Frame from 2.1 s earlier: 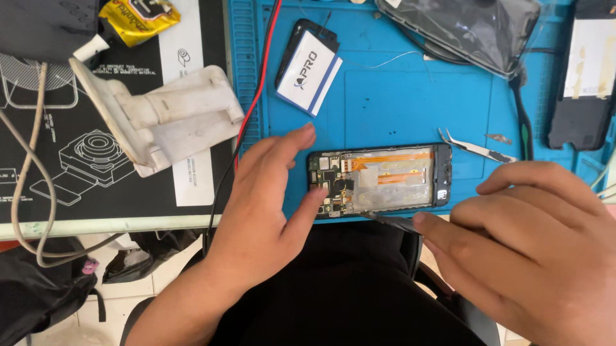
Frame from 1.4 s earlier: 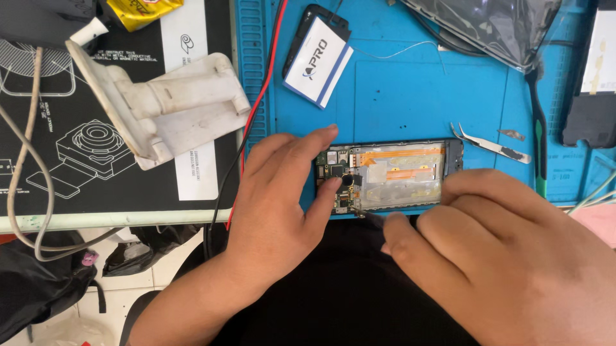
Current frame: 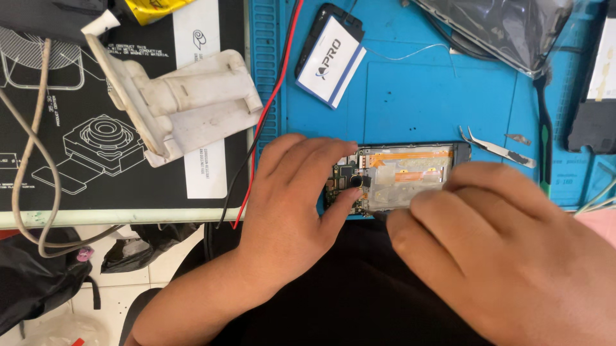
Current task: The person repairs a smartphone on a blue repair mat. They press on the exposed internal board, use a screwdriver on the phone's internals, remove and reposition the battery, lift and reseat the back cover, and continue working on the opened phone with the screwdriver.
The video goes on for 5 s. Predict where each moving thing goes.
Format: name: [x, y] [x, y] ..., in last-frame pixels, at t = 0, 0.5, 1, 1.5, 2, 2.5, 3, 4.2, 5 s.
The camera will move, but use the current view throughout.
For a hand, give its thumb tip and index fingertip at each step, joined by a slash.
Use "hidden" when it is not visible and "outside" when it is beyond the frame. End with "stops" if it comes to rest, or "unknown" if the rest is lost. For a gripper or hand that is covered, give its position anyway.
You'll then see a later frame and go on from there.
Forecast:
silver precision screwdriver: [380, 217] [379, 220] [421, 115] [417, 112] stops
phone battery with white printed label: [604, 60] [604, 60] [604, 60] [604, 60] [595, 56] outside [418, 175] [411, 177] [416, 169]
left hand: [350, 193]/[348, 146] [342, 177]/[338, 130] [331, 175]/[305, 122] [337, 190]/[308, 132] [347, 219]/[315, 147] [360, 238]/[332, 147] [372, 247]/[349, 146] [378, 239]/[356, 147] [379, 232]/[359, 144]
right hand: [424, 251]/[426, 220] [417, 253]/[413, 232] [444, 123]/[436, 106] [546, 82]/[555, 64] [572, 85]/outside outside [436, 197]/[419, 166] [418, 212]/[413, 169] [382, 219]/[381, 192]

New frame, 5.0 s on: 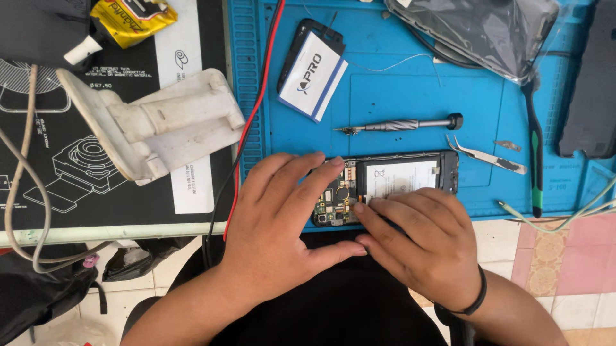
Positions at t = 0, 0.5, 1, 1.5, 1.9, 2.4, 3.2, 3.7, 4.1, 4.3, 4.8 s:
opened smartphone with exposed board: [383, 187] [383, 186] [382, 187] [375, 184] [373, 179] [376, 178] [381, 191] [385, 187] stops
left hand: [359, 249]/[335, 164] [362, 249]/[334, 161] [366, 258]/[325, 159] [362, 263]/[311, 149] [357, 252]/[309, 144] [357, 255]/[309, 148] [357, 255]/[311, 160] [364, 253]/[318, 158] [363, 249]/[321, 157] [362, 250]/[320, 159] [366, 248]/[324, 157]
right hand: [364, 234]/[360, 209] [350, 232]/[356, 205] [354, 246]/[360, 196] [332, 231]/[342, 175] [328, 222]/[340, 173] [323, 218]/[336, 166] [330, 236]/[343, 184] [330, 234]/[347, 177] [332, 236]/[350, 178] [335, 245]/[353, 192] [348, 244]/[358, 209]

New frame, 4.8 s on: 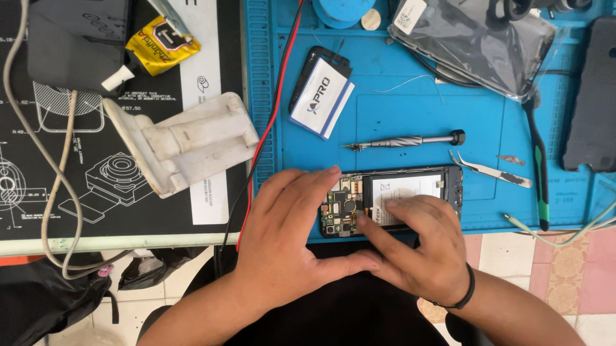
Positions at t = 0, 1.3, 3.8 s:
opened smartphone with exposed board: [390, 199] [391, 213] [386, 269]
left hand: [374, 259]/[333, 173] [344, 253]/[346, 191] [391, 240]/[398, 220]
right hand: [356, 256]/[365, 221] [393, 255]/[400, 175] [415, 292]/[430, 285]

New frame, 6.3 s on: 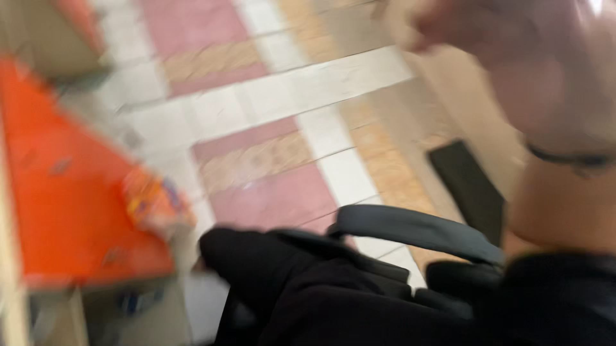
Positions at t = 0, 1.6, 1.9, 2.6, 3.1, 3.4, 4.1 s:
right hand: [522, 46]/[437, 31] [147, 334]/[148, 316] outside/[118, 340] outside outside outside outside

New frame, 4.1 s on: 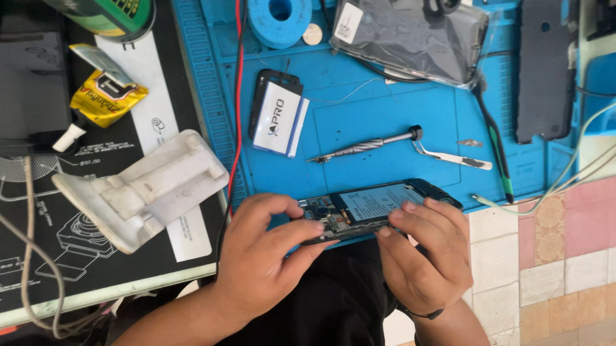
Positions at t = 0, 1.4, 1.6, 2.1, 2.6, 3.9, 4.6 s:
opened smartphone with exposed board: [373, 210] [375, 210] [378, 208] [367, 206] [359, 209] [361, 204] [360, 198]
left hand: [323, 245]/[315, 226] [333, 246]/[335, 225] [335, 240]/[333, 219] [331, 230]/[322, 208] [333, 228]/[324, 206] [322, 280]/[295, 209] [318, 272]/[298, 234]
right hand: [381, 220]/[386, 232] [383, 224]/[384, 236] [377, 215]/[386, 223] [368, 215]/[382, 218] [372, 218]/[379, 192] [382, 236]/[366, 215] [375, 225]/[372, 203]

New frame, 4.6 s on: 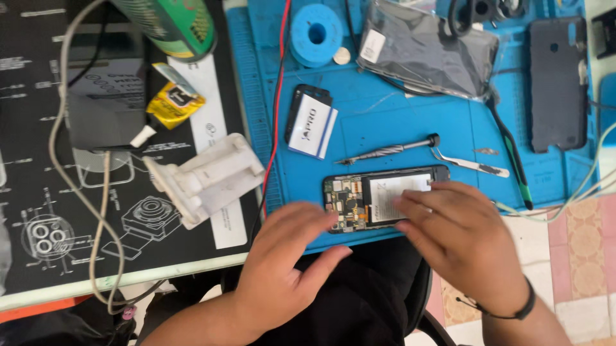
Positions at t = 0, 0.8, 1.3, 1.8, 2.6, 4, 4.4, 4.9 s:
opened smartphone with exposed board: [386, 198] [369, 201] stops
phone part in clear plastic bag: [428, 52] [428, 52] [428, 52] [428, 52] [428, 52] [590, 65] [587, 68] [578, 73]
right hand: [400, 223]/[398, 201] [519, 28]/[532, 17] outside [504, 244]/[506, 234] [492, 238]/[492, 229] [561, 144]/outside [548, 139]/outside [523, 138]/[562, 117]

